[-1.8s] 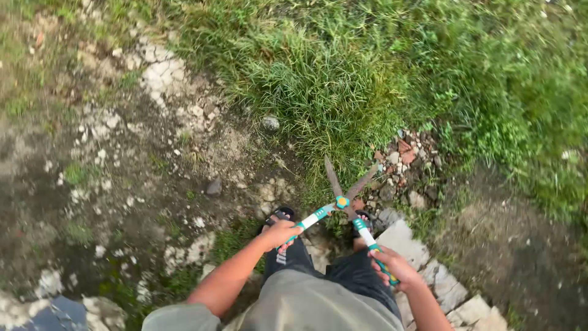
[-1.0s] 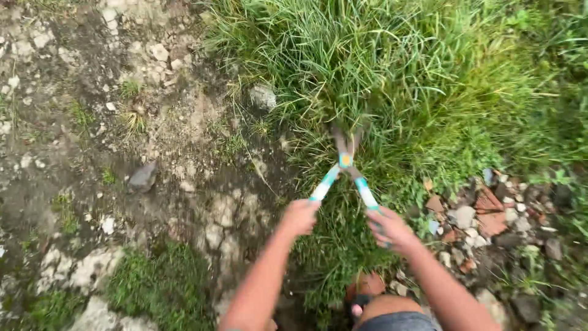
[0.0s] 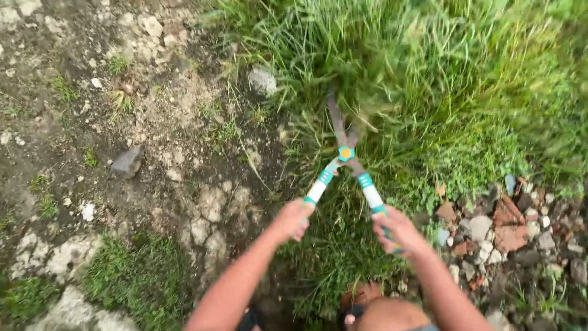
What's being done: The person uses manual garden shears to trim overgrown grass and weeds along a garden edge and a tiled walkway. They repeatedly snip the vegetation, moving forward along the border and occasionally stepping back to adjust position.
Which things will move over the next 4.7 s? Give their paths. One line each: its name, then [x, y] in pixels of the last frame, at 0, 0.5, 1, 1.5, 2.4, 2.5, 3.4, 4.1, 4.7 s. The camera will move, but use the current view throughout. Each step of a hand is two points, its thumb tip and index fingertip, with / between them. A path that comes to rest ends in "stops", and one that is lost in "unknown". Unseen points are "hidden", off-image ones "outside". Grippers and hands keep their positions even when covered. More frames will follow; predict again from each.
teal and white garden shears: [345, 154] [347, 162] [345, 132] [341, 201] [350, 154] [345, 141] [352, 137] [422, 132] [450, 150]
left hand: [313, 206]/[311, 209] [286, 186]/[282, 190] [285, 165]/[284, 172] [271, 208]/[266, 211] [316, 205]/[316, 208] [330, 197]/[332, 206] [299, 181]/[297, 180] [393, 183]/[390, 193] [377, 169]/[372, 172]
right hand: [374, 216]/[373, 218] [399, 216]/[399, 220] [402, 182]/[398, 184] [414, 244]/[407, 246] [377, 215]/[374, 220] [356, 201]/[355, 203] [400, 194]/[397, 195] [413, 196]/[412, 199] [471, 221]/[469, 224]

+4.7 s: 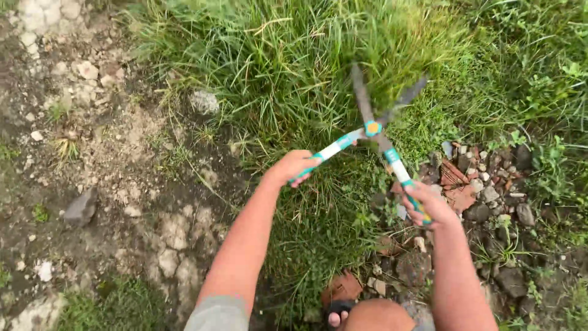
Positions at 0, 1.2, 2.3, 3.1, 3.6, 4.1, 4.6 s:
teal and white garden shears: [372, 129] [266, 106] [279, 149] [278, 127] [268, 98] [263, 123] [237, 159]
left hand: [316, 161]/[315, 165] [225, 153]/[229, 159] [233, 193]/[234, 201] [282, 184]/[283, 188] [264, 151]/[268, 155] [218, 170]/[221, 174] [177, 182]/[180, 182]
right hand: [405, 188]/[404, 192] [321, 139]/[322, 144] [333, 182]/[332, 187] [303, 176]/[301, 179] [292, 145]/[290, 147] [311, 172]/[309, 177] [296, 205]/[294, 208]

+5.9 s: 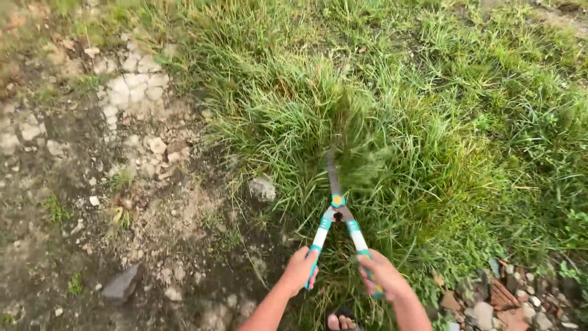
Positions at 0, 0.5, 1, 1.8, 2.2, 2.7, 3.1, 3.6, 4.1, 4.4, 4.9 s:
teal and white garden shears: [337, 200] [331, 193] [336, 196] [338, 183] [286, 212] [286, 184] [307, 172] [342, 166] [376, 199] [416, 197] [422, 165]
left hand: [317, 252]/[315, 261] [300, 241]/[301, 243] [317, 249]/[317, 252] [325, 227]/[327, 232] [234, 254]/[234, 257] [240, 217]/[241, 222] [261, 211]/[262, 215] [294, 199]/[291, 203] [315, 197]/[306, 197] [382, 227]/[379, 230] [385, 191]/[380, 196]
right hand: [357, 257]/[359, 265] [360, 245]/[357, 248] [360, 251]/[359, 253] [352, 231]/[350, 234] [341, 245]/[342, 249] [328, 219]/[327, 221] [348, 221]/[349, 223] [376, 218]/[375, 221] [413, 262]/[417, 272] [401, 251]/[398, 252] [415, 218]/[414, 220]

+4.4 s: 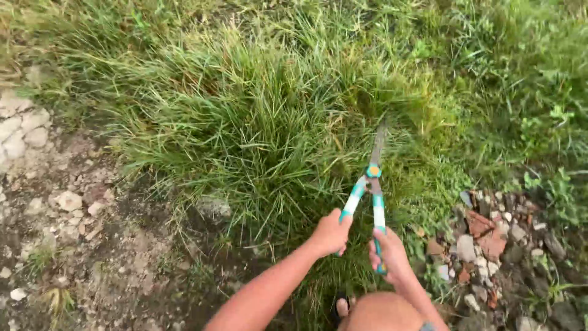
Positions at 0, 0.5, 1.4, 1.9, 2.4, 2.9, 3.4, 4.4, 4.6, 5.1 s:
teal and white garden shears: [374, 171] [371, 134] [323, 131] [262, 139] [245, 137] [246, 141] [264, 148] [248, 157] [234, 155] [238, 136]
left hand: [348, 218]/[346, 219] [340, 177]/[337, 181] [302, 182]/[302, 188] [216, 187]/[216, 194] [221, 201]/[222, 212] [207, 211]/[210, 223] [222, 228]/[225, 236] [216, 223]/[223, 229] [232, 209]/[240, 215] [222, 186]/[225, 195]
right hand: [374, 232]/[372, 234] [379, 193]/[379, 195] [352, 184]/[352, 188] [323, 173]/[320, 170] [288, 190]/[292, 196] [307, 197]/[307, 197] [249, 152]/[272, 124] [319, 196]/[318, 197] [277, 200]/[278, 210] [288, 171]/[292, 181]

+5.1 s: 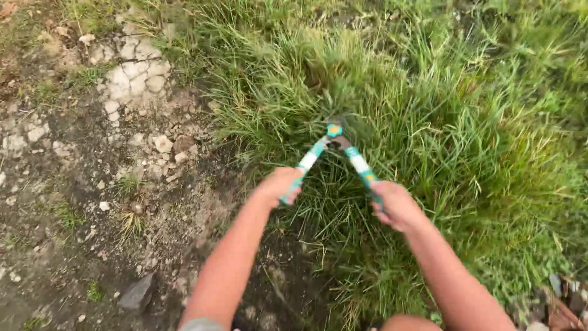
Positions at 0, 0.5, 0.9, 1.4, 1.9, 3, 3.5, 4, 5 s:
teal and white garden shears: [334, 131] [336, 99] [311, 167] [286, 156] [315, 171] [359, 214] [370, 195] [371, 176] [194, 145]
left hand: [302, 173]/[301, 182] [301, 135]/[304, 142] [251, 198]/[250, 207] [236, 193]/[239, 201] [271, 210]/[269, 209] [331, 270]/[327, 276] [344, 254]/[341, 261] [336, 226]/[331, 232] outside
right hand: [371, 180]/[372, 190] [372, 147]/[368, 155] [395, 195]/[394, 206] [357, 184]/[355, 189] [368, 231]/[369, 237] [395, 293]/[404, 305] [411, 269]/[415, 270] [408, 250]/[413, 248] outside

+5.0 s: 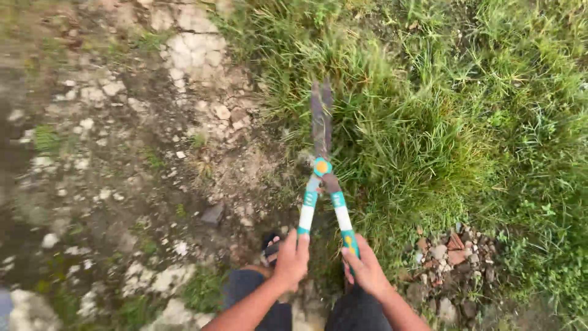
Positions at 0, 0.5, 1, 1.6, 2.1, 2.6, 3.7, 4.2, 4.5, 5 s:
teal and white garden shears: [322, 167] outside outside outside outside outside outside outside outside outside
left hand: [304, 235]/[302, 247] [55, 306]/[62, 319] outside outside outside outside outside outside outside outside
right hand: [342, 249]/[347, 251] [112, 282]/[125, 285] outside outside outside outside outside outside outside outside

